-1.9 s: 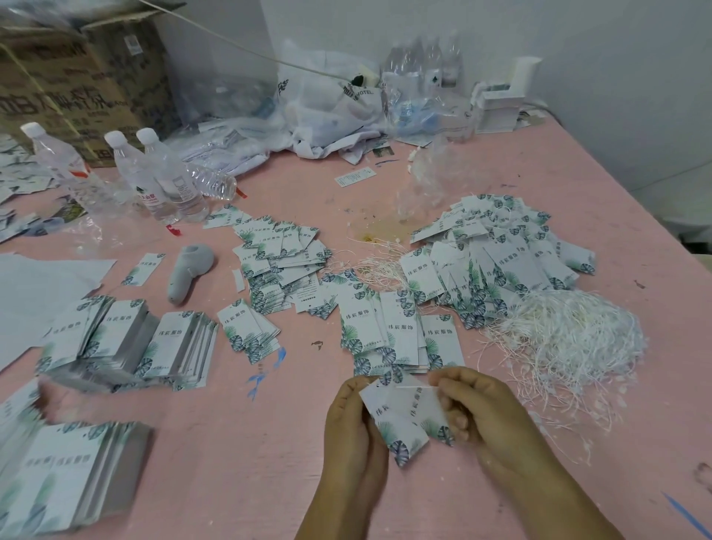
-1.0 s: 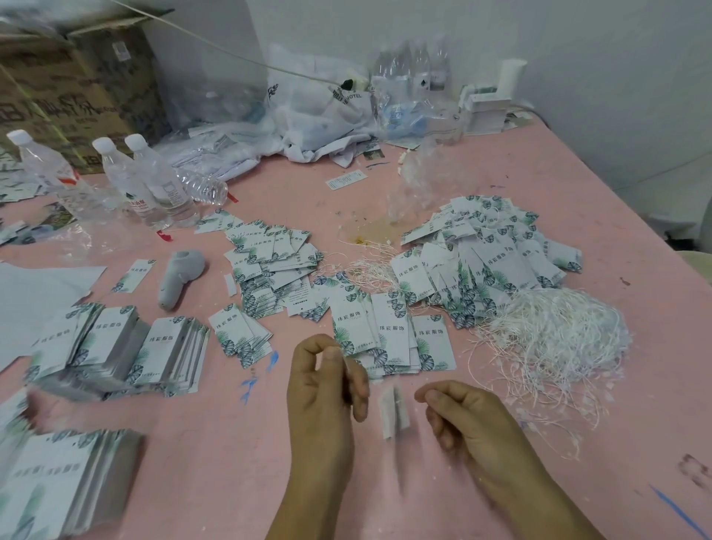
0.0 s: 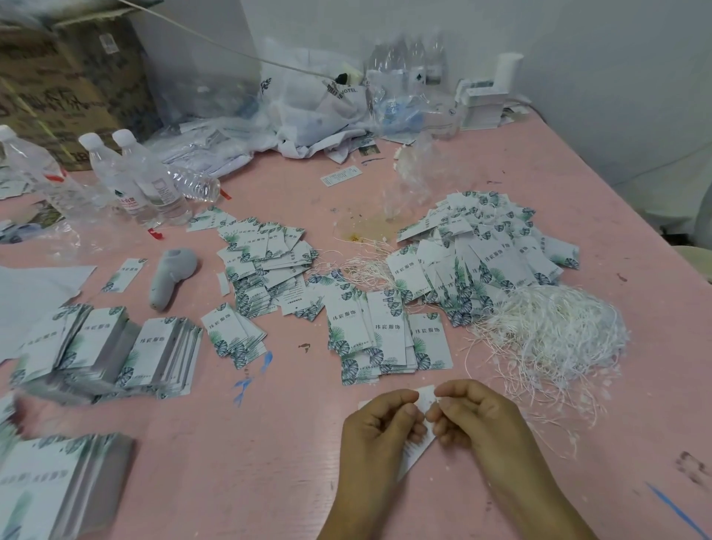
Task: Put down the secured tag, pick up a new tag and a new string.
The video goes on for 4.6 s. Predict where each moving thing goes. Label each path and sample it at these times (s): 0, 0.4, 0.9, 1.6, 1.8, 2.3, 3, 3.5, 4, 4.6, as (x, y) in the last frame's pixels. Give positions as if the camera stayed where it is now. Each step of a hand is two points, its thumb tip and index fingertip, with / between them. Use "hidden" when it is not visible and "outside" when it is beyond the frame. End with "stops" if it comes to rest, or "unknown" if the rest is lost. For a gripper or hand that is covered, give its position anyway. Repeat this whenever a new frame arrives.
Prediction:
pair of leaf-print tags: (419, 439) (414, 441) (393, 400) (384, 401) (384, 397) (383, 397) (375, 400) (356, 414) (344, 417) (418, 416)
white tag string: (428, 410) (424, 407) (427, 409) (430, 409) (427, 408) (426, 411) (427, 412) (427, 417) (423, 409) (377, 368)
left hand: (410, 413)/(423, 403) (408, 418)/(422, 410) (419, 418)/(425, 410) (425, 421)/(427, 416) (423, 415)/(423, 417) (418, 417)/(421, 421) (419, 419)/(422, 426) (428, 428)/(428, 430) (435, 417)/(425, 423) (352, 361)/(349, 345)
right hand: (440, 403)/(432, 396) (433, 407)/(425, 395) (432, 413)/(426, 403) (437, 407)/(432, 394) (432, 412)/(430, 400) (428, 416)/(426, 404) (429, 418)/(424, 406) (429, 426)/(424, 420) (417, 413)/(424, 397) (391, 455)/(382, 422)

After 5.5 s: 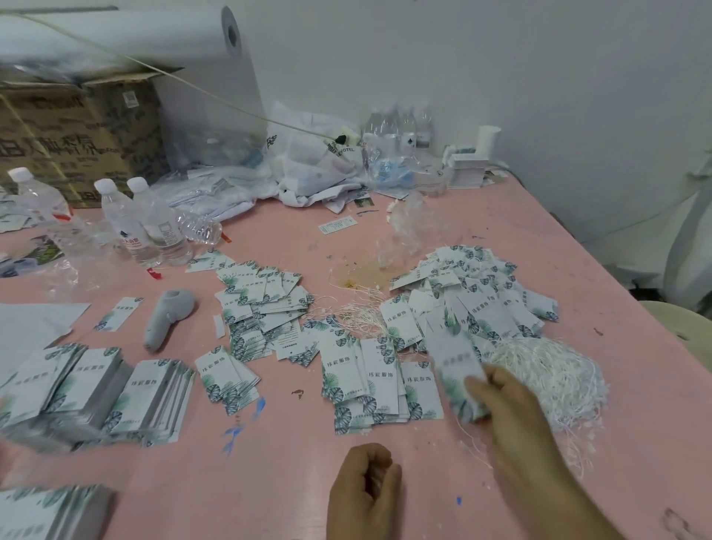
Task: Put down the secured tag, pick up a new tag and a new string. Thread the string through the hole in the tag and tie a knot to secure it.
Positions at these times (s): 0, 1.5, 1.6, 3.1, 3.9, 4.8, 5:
leaf-print paper tag: hidden hidden hidden (385, 445) (383, 460) (377, 475) (375, 473)
white tag string: hidden hidden hidden hidden (454, 422) (400, 425) (416, 418)

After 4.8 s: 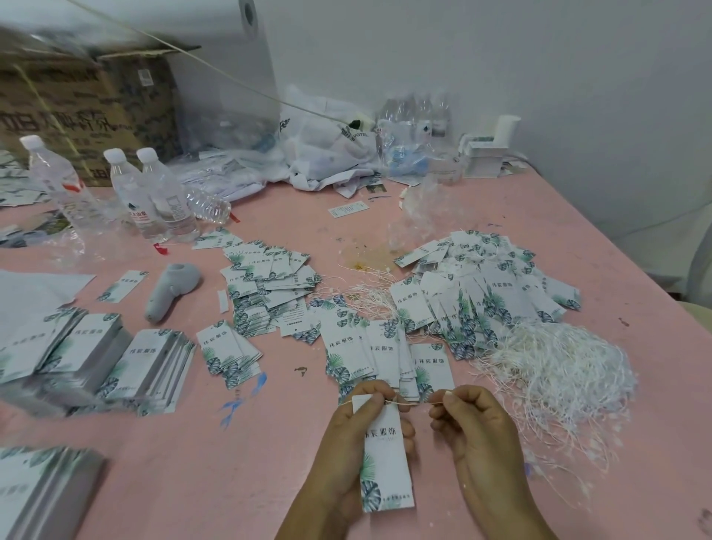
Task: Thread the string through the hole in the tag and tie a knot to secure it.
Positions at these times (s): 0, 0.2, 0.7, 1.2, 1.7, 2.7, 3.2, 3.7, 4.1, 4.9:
leaf-print paper tag: (383, 453) (380, 451) (388, 460) (388, 453) (386, 450) (382, 448) (391, 445) (393, 438) (397, 435) (407, 445)
leaf-print paper tag: hidden hidden hidden hidden hidden hidden hidden hidden (373, 418) (381, 448)
white tag string: (409, 403) (426, 397) (400, 402) (393, 395) (406, 403) (404, 409) (415, 399) stops
left hand: (391, 400)/(397, 398) (384, 394)/(393, 393) (390, 403)/(404, 387) (386, 397)/(396, 379) (401, 407)/(394, 385) (397, 406)/(385, 389) (385, 419)/(396, 393) (403, 410)/(398, 387) (405, 411)/(409, 388) (406, 402)/(403, 395)
right hand: (442, 398)/(446, 400) (467, 393)/(471, 392) (393, 411)/(390, 369) (390, 401)/(390, 400) (410, 396)/(408, 396) (391, 416)/(390, 399) (400, 401)/(399, 398) (395, 398)/(397, 396) (399, 398)/(401, 393) (404, 403)/(399, 399)

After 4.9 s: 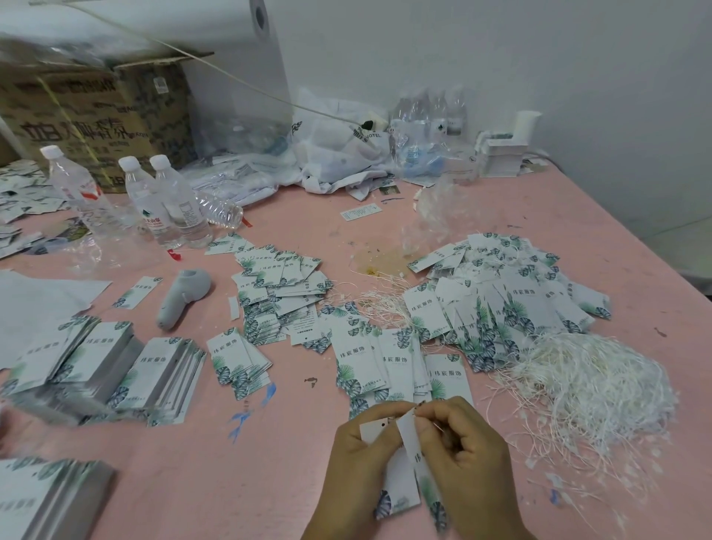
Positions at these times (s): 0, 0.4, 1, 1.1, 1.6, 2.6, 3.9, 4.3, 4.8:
leaf-print paper tag: (422, 469) (414, 459) (432, 491) (431, 494) (430, 494) (436, 505) (411, 462) (440, 472) (442, 481)
leaf-print paper tag: (394, 470) (388, 465) (393, 466) (392, 466) (393, 455) (399, 455) (369, 455) (405, 461) (404, 481)
white tag string: (431, 421) (427, 428) (419, 419) (431, 436) (409, 425) (411, 410) (386, 409) (409, 405) (415, 418)
left hand: (421, 422)/(418, 412) (408, 421)/(397, 402) (408, 424)/(398, 408) (404, 422)/(395, 406) (390, 437)/(391, 406) (395, 446)/(418, 420) (336, 390)/(346, 389) (389, 407)/(389, 400) (410, 427)/(405, 419)
right hand: (418, 422)/(413, 418) (411, 428)/(405, 428) (410, 427)/(410, 410) (399, 431)/(399, 418) (408, 430)/(410, 430) (407, 420)/(411, 425) (454, 419)/(446, 399) (434, 412)/(424, 398) (422, 421)/(417, 403)

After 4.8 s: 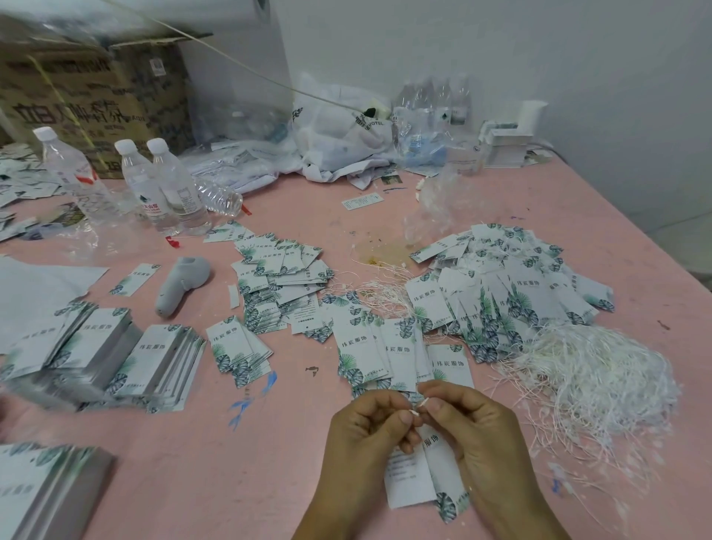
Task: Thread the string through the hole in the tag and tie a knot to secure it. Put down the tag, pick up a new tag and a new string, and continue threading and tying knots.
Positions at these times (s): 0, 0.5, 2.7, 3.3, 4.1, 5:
leaf-print paper tag: (445, 470) (443, 476) (423, 420) (448, 400) (507, 309) (507, 309)
white tag string: (418, 407) (419, 411) (368, 365) hidden hidden hidden
leaf-print paper tag: (360, 344) (360, 344) (360, 344) (360, 344) (359, 341) (359, 391)
left hand: (413, 417)/(408, 408) (416, 420)/(417, 419) (345, 352)/(348, 352) (421, 411)/(429, 402) (358, 383)/(350, 374) (349, 379)/(359, 356)
right hand: (426, 411)/(421, 392) (418, 410)/(418, 402) (416, 426)/(405, 399) (444, 405)/(436, 377) (362, 358)/(380, 344) (401, 363)/(419, 399)

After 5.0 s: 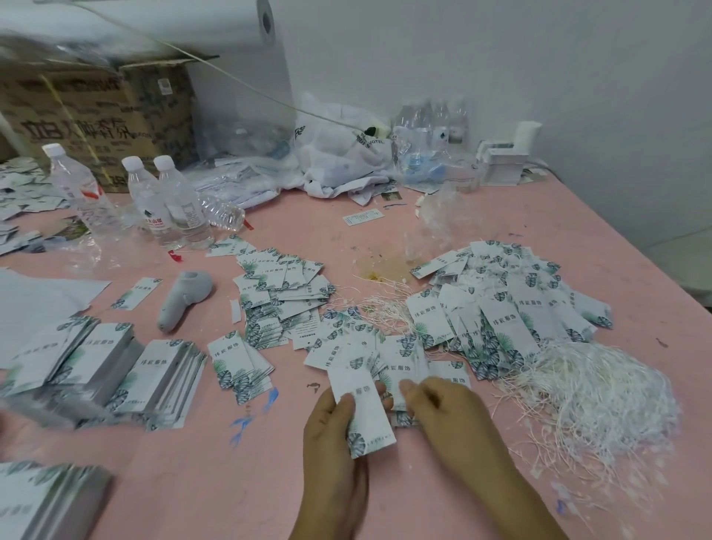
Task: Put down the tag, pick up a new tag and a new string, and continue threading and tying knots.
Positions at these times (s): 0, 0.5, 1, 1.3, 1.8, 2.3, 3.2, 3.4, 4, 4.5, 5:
leaf-print paper tag: (363, 409) (371, 418) (377, 416) (388, 416) (389, 432) (390, 434) (390, 442) (394, 442) (398, 465) (403, 469) (388, 462)
leaf-print paper tag: (404, 367) (413, 369) (441, 366) (410, 405) hidden hidden hidden hidden hidden hidden hidden
white tag string: hidden hidden hidden hidden hidden (563, 477) (502, 425) (480, 409) (420, 417) (422, 412) (499, 418)
left hand: (352, 397)/(361, 373) (359, 409)/(358, 378) (370, 402)/(374, 384) (383, 405)/(388, 387) (395, 421)/(400, 389) (392, 416)/(390, 376) (400, 424)/(394, 380) (405, 431)/(400, 383) (414, 411)/(408, 408) (429, 428)/(421, 410) (410, 420)/(400, 408)
right hand: (404, 381)/(421, 417) (416, 386)/(437, 404) (448, 370)/(445, 388) (411, 416)/(399, 421) (442, 414)/(439, 416) (564, 513)/(570, 509) (504, 431)/(507, 435) (477, 399)/(478, 402) (412, 408)/(410, 407) (419, 404)/(419, 399) (490, 374)/(486, 364)

